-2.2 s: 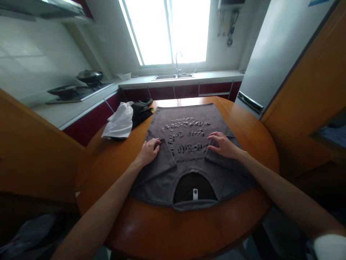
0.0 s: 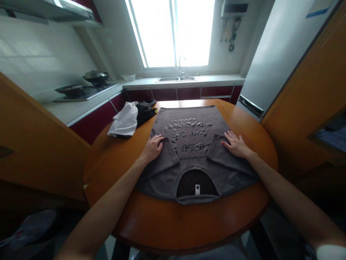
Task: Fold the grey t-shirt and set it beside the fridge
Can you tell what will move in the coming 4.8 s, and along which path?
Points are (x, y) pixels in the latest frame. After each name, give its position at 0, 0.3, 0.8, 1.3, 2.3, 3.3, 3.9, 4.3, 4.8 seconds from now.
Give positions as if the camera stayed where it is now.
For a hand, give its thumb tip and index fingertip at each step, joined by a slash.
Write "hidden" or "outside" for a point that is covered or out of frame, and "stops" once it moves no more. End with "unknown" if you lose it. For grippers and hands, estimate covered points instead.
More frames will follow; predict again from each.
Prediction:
left hand: (162, 144)/(165, 140) (164, 145)/(165, 139) (154, 143)/(152, 137) (149, 141)/(148, 142) (149, 140)/(149, 141) (168, 151)/(161, 141) (171, 154)/(168, 142) (179, 167)/(180, 151) (174, 204)/(178, 189)
right hand: (222, 141)/(224, 133) (222, 142)/(224, 134) (222, 142)/(223, 134) (245, 131)/(243, 126) (240, 134)/(238, 132) (239, 134)/(237, 133) (229, 141)/(226, 136) (220, 165)/(216, 152) (227, 194)/(219, 180)

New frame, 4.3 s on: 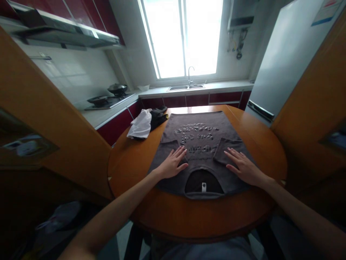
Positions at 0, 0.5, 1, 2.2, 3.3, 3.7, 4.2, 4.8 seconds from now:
grey t-shirt: (200, 150) (200, 150) (200, 150) (199, 142) (199, 135) (199, 132) stops
left hand: (188, 166)/(188, 152) (183, 197)/(186, 185) (179, 190)/(182, 190) (161, 165)/(166, 156) (161, 138)/(159, 138) (161, 130)/(159, 130) stops
right hand: (226, 167)/(223, 154) (232, 193)/(225, 180) (233, 188)/(235, 190) (243, 167)/(237, 160) (237, 133)/(238, 135) (234, 125)/(235, 127) (230, 128)/(230, 130) (231, 125)/(232, 126)

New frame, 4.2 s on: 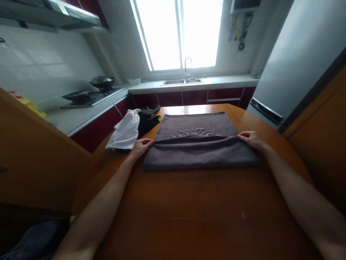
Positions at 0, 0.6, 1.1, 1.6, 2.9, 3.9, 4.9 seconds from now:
left hand: (155, 141)/(153, 142) (154, 138)/(153, 139) (154, 139)/(153, 139) (164, 139)/(163, 132) unknown
right hand: (237, 136)/(237, 138) (238, 132)/(239, 133) (237, 132)/(238, 133) (237, 130)/(237, 128) (204, 153)/(203, 143) (219, 142)/(218, 137) (249, 165)/(247, 168)

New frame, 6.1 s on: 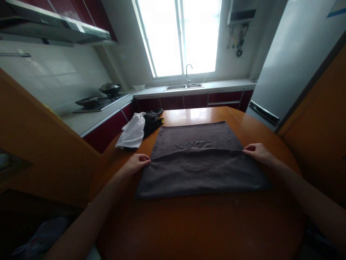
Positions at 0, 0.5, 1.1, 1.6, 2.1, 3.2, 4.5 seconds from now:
left hand: (153, 161)/(151, 161) (154, 154)/(151, 154) (178, 156)/(177, 149) (197, 163)/(196, 153) (197, 163)/(196, 153) (167, 158)/(164, 150) (193, 179)/(194, 165)
right hand: (243, 150)/(244, 152) (243, 144)/(244, 146) (221, 146)/(219, 141) (203, 157)/(204, 147) (218, 151)/(224, 144) (217, 150)/(222, 142) (199, 168)/(200, 155)

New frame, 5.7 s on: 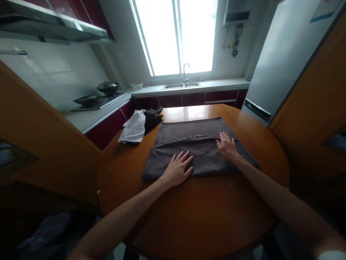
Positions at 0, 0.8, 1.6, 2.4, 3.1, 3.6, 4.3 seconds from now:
left hand: (193, 168)/(194, 157) (157, 163)/(160, 152) (147, 173)/(142, 178) (146, 180)/(143, 181) (149, 180)/(150, 166) (149, 184)/(153, 173) (145, 177)/(152, 172)
right hand: (218, 141)/(220, 134) (237, 152)/(234, 144) (252, 159)/(255, 163) (255, 164)/(257, 164) (252, 168)/(246, 158) (250, 171)/(242, 163) (257, 167)/(248, 163)

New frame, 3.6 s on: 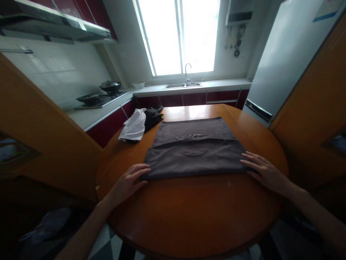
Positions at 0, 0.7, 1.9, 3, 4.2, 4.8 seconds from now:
grey t-shirt: (195, 148) (195, 148) (196, 166) (197, 160) (194, 147) (194, 131)
left hand: (147, 181)/(151, 170) (143, 175)/(150, 170) (116, 166)/(119, 162) (153, 142)/(151, 143) (137, 133)/(135, 131) (112, 123)/(103, 118)
right hand: (248, 171)/(240, 163) (255, 167)/(246, 163) (269, 149)/(265, 148) (228, 136)/(229, 136) (240, 124)/(244, 121) (262, 110)/(270, 103)

